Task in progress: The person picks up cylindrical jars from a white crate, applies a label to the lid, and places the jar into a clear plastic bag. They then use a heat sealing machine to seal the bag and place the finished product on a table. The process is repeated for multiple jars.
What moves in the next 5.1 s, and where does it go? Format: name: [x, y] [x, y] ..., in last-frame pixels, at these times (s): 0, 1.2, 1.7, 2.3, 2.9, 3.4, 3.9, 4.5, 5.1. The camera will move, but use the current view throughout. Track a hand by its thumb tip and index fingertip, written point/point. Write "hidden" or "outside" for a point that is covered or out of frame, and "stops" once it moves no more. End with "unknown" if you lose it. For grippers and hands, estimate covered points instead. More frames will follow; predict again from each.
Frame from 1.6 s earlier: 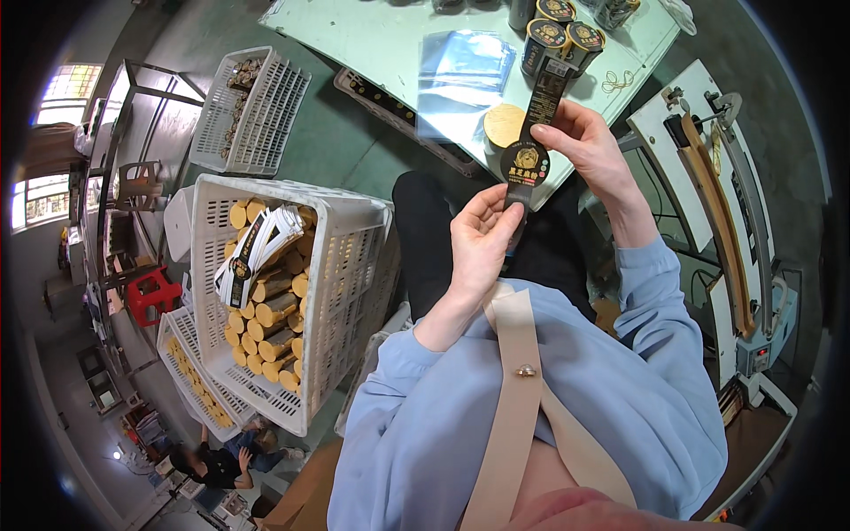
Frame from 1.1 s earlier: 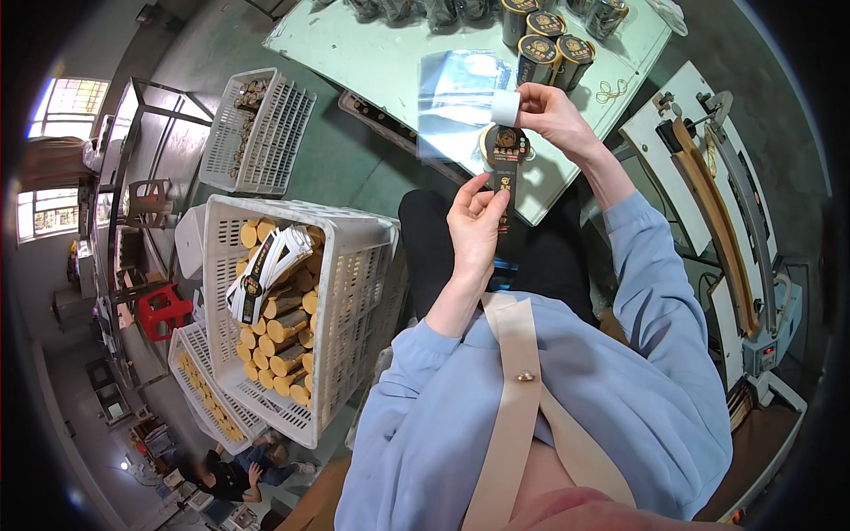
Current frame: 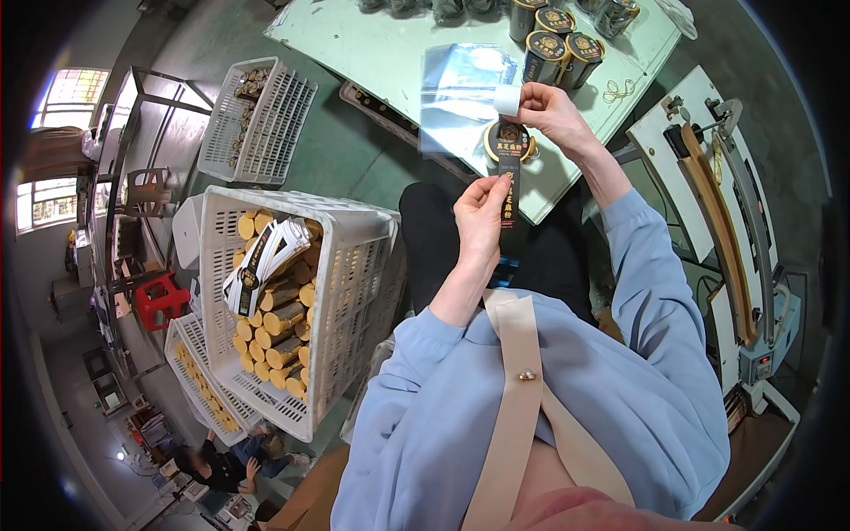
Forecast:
clear jar with yellow lid: [510, 145] [510, 145] [510, 145] [510, 145] [510, 145] [506, 150] [502, 159] stops
black and gold label strip: [509, 139] [510, 142] [510, 143] [509, 142] [509, 144] [508, 144] [512, 155] [521, 157] [522, 157]
left hand: [504, 179]/[506, 180] [504, 178]/[505, 179] [505, 173]/[504, 171] [505, 173]/[492, 166] [503, 175]/[488, 164] [498, 179]/[481, 147] [522, 181]/[497, 142] [524, 181]/[501, 145] [524, 182]/[498, 138]
right hand: [507, 113]/[509, 106] [506, 116]/[510, 109] [507, 117]/[510, 109] [508, 118]/[510, 111] [507, 117]/[510, 111] [506, 118]/[509, 108] [506, 118]/[510, 112] [509, 130]/[517, 132] [509, 135]/[520, 139]

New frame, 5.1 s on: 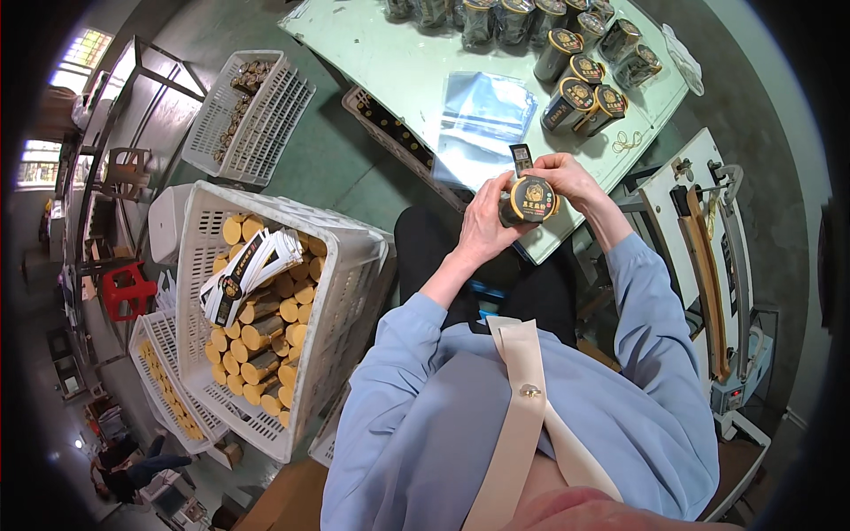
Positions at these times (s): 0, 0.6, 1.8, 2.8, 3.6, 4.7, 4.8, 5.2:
black and gold label strip: [533, 198] [532, 196] [534, 199] [535, 201] [540, 193] [550, 192] [548, 190] [545, 185]
left hand: [532, 222]/[515, 177] [529, 220]/[517, 182] [529, 223]/[517, 185] [530, 226]/[522, 173] [533, 225]/[526, 183] [533, 218]/[531, 178] [522, 215]/[525, 181] [519, 212]/[519, 182]
right hand: [523, 174]/[532, 179] [522, 169]/[528, 177] [520, 173]/[526, 181] [522, 179]/[525, 185] [553, 187]/[556, 184] [553, 231]/[582, 189] [543, 222]/[577, 167] [531, 216]/[561, 165]

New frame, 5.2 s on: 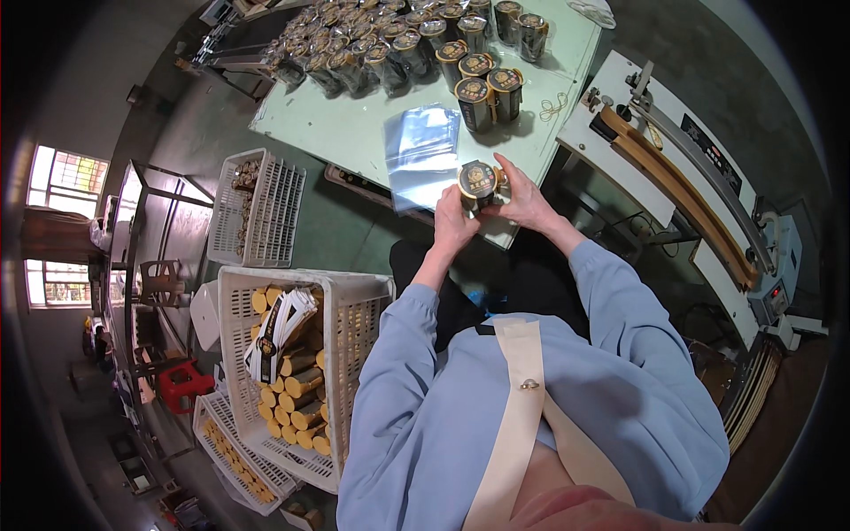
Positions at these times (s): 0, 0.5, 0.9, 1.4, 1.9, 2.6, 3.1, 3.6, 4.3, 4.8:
clear jar with yellow lid: [477, 186] [491, 148] [487, 125] [489, 108] stops
black and gold label strip: [478, 178] [492, 138] [487, 115] [487, 98] [483, 89] stops
clear jar with yellow lid: hidden hidden hidden hidden hidden [302, 377] [306, 376] [311, 369] [308, 375] [256, 375]
left hand: [481, 212]/[470, 187] [504, 174]/[483, 149] [500, 150]/[458, 119] [502, 134]/[458, 105] [454, 202]/[427, 182] [302, 378]/[292, 381] [317, 387]/[291, 373] [322, 379]/[300, 363] [319, 378]/[294, 370] [263, 384]/[227, 371]
right hand: [488, 210]/[498, 156] [523, 218]/[535, 184] [515, 148]/[535, 118] [513, 124]/[525, 101] [504, 174]/[507, 147] [451, 198]/[439, 173] [451, 195]/[450, 181] [457, 201]/[449, 183] [457, 201]/[452, 186] [452, 210]/[447, 186]

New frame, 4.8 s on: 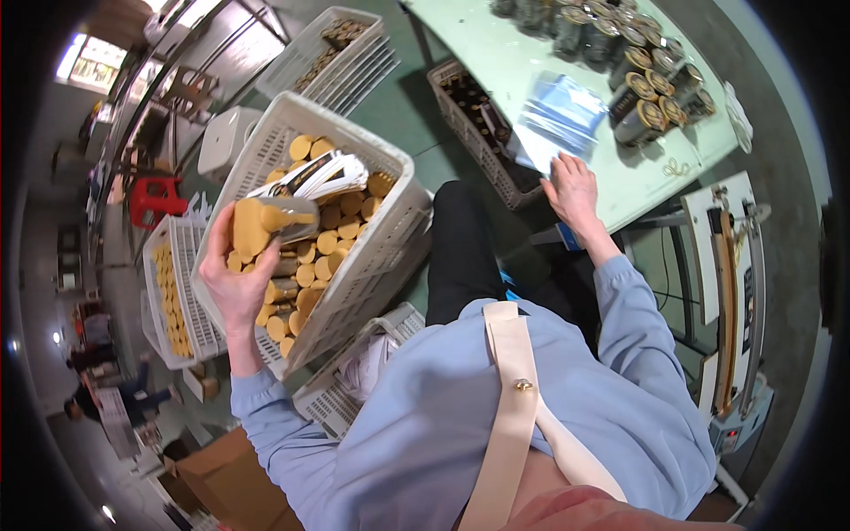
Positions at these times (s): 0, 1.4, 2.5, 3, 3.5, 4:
clear jar with yellow lid: [272, 223] [624, 171] stops
black and gold label strip: [292, 182] [292, 182] [292, 182] [294, 188] [294, 191] [278, 195]
left hand: [276, 237]/[240, 201] [569, 182]/[558, 138] [318, 179]/[313, 174] [327, 184]/[312, 162] [336, 173]/[325, 164] [304, 185]/[301, 178]

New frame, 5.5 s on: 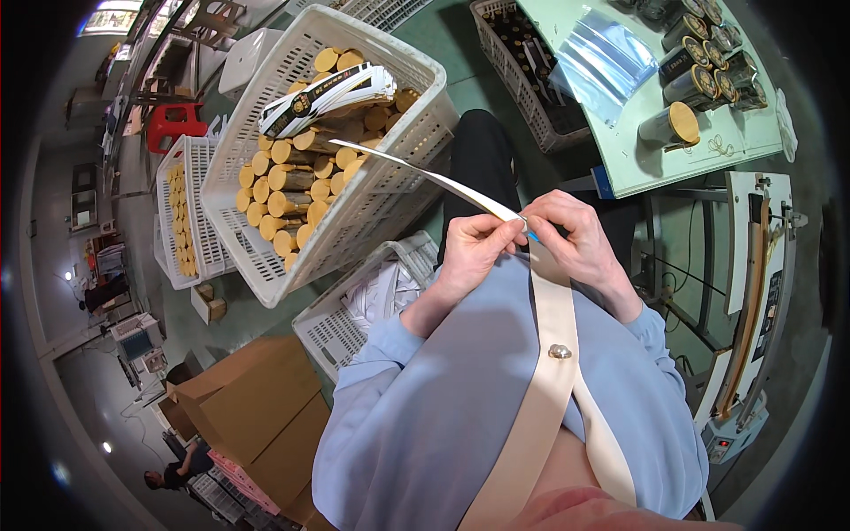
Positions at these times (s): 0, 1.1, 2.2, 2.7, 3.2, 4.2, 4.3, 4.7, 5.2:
black and gold label strip: [436, 178] [443, 232] [541, 159] [562, 143] [620, 141] [676, 135] [676, 127] [670, 117] [668, 116]
white backing paper strip: [436, 178] [433, 238] hidden hidden hidden hidden hidden hidden hidden
left hand: [516, 225]/[524, 229] [385, 296]/[380, 297] [540, 149]/[555, 148] [568, 140]/[573, 138] [593, 107]/[623, 135] [641, 144]/[641, 149] [643, 137]/[643, 142] [644, 127]/[642, 134] [644, 127]/[642, 134]
right hand: [534, 223]/[530, 220] [583, 114]/[586, 126] [631, 232]/[648, 195] [648, 131]/[697, 111] [646, 136]/[666, 109] [679, 118]/[677, 124] [677, 110]/[676, 116] [667, 102]/[670, 108] [666, 101]/[667, 106]

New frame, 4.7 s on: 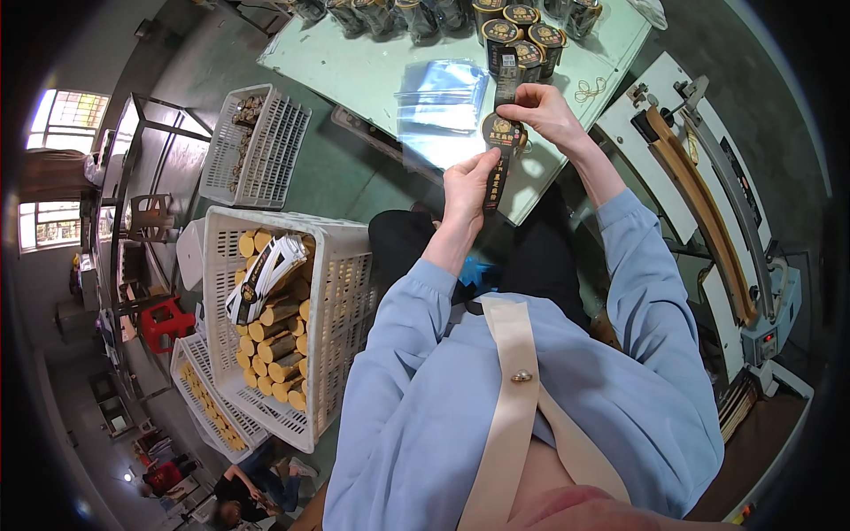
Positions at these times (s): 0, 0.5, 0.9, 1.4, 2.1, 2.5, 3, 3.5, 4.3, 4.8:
left hand: [496, 151]/[502, 154] [497, 149]/[503, 153] [499, 148]/[501, 154] [500, 148]/[501, 152] [499, 156]/[501, 156] [500, 163]/[502, 162] [498, 170]/[497, 169] [497, 167]/[498, 166] [496, 167]/[495, 169] [487, 172]/[478, 170]

